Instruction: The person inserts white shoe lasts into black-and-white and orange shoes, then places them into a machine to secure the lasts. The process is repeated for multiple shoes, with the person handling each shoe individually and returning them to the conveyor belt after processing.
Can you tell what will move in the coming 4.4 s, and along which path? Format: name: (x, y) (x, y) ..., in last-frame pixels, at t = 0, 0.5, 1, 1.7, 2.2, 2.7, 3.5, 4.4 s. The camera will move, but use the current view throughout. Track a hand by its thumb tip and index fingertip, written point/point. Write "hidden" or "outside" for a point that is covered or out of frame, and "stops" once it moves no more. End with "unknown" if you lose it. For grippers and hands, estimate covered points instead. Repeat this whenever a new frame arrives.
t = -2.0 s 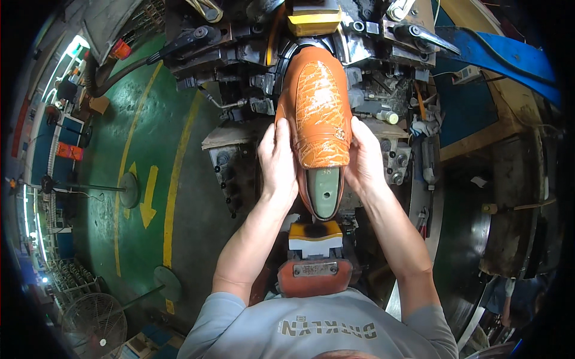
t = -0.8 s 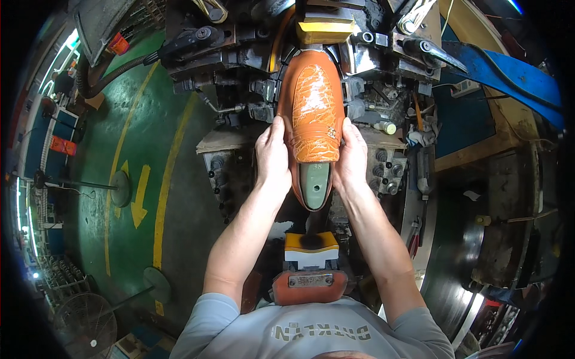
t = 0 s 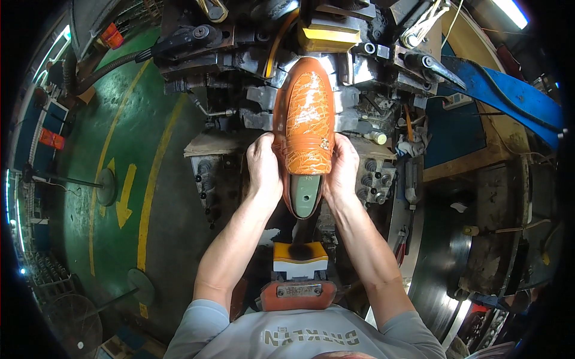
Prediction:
left hand: (269, 134)/(279, 134) (269, 121)/(294, 124) (270, 129)/(287, 127) (267, 121)/(290, 118) (270, 123)/(293, 120) (270, 126)/(281, 123) stops
right hand: (338, 136)/(330, 135) (336, 125)/(313, 127) (341, 125)/(318, 118) (341, 125)/(319, 120) (338, 127)/(318, 120) (342, 130)/(330, 134) stops

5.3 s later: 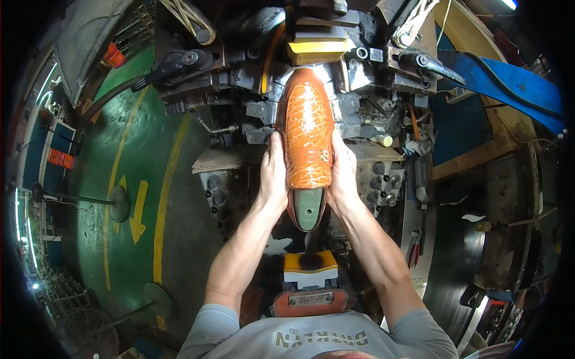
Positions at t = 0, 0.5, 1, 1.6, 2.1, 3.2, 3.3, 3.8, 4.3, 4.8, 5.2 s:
left hand: (273, 133)/(296, 131) (271, 136)/(293, 136) (211, 196)/(205, 189) (224, 219)/(217, 213) (222, 223)/(214, 218) (271, 166)/(286, 162) (275, 160)/(294, 158) (273, 169)/(291, 168) (260, 204)/(267, 202) (242, 246)/(245, 244) (242, 246)/(247, 244)
right hand: (338, 132)/(318, 134) (342, 130)/(317, 131) (389, 195)/(388, 193) (388, 210)/(391, 208) (390, 191)/(389, 186) (339, 165)/(320, 164) (337, 161)/(319, 160) (345, 160)/(324, 159) (360, 180)/(348, 180) (365, 274)/(367, 261) (354, 277)/(363, 262)

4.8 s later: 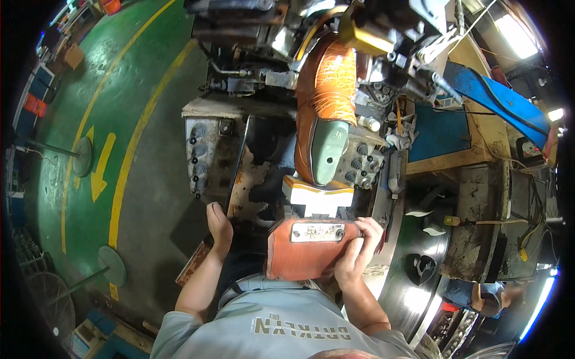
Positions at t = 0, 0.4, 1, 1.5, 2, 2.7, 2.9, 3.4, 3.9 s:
orange leather shoe on green last: (326, 106) (326, 106) (326, 106) (326, 106) (325, 114) (313, 103) (313, 103) (308, 114) (325, 141)
left hand: (216, 206)/(218, 204) (214, 206)/(219, 205) (213, 206)/(221, 201) (243, 149)/(244, 134) (329, 131)/(305, 99) (327, 132)/(280, 88) (323, 131)/(287, 94) (306, 137)/(286, 118) (325, 182)/(293, 138)
right hand: (356, 237)/(359, 224) (347, 238)/(357, 224) (335, 249)/(352, 231) (357, 277)/(358, 271) (349, 284)/(349, 278) (343, 285)/(342, 279) stops

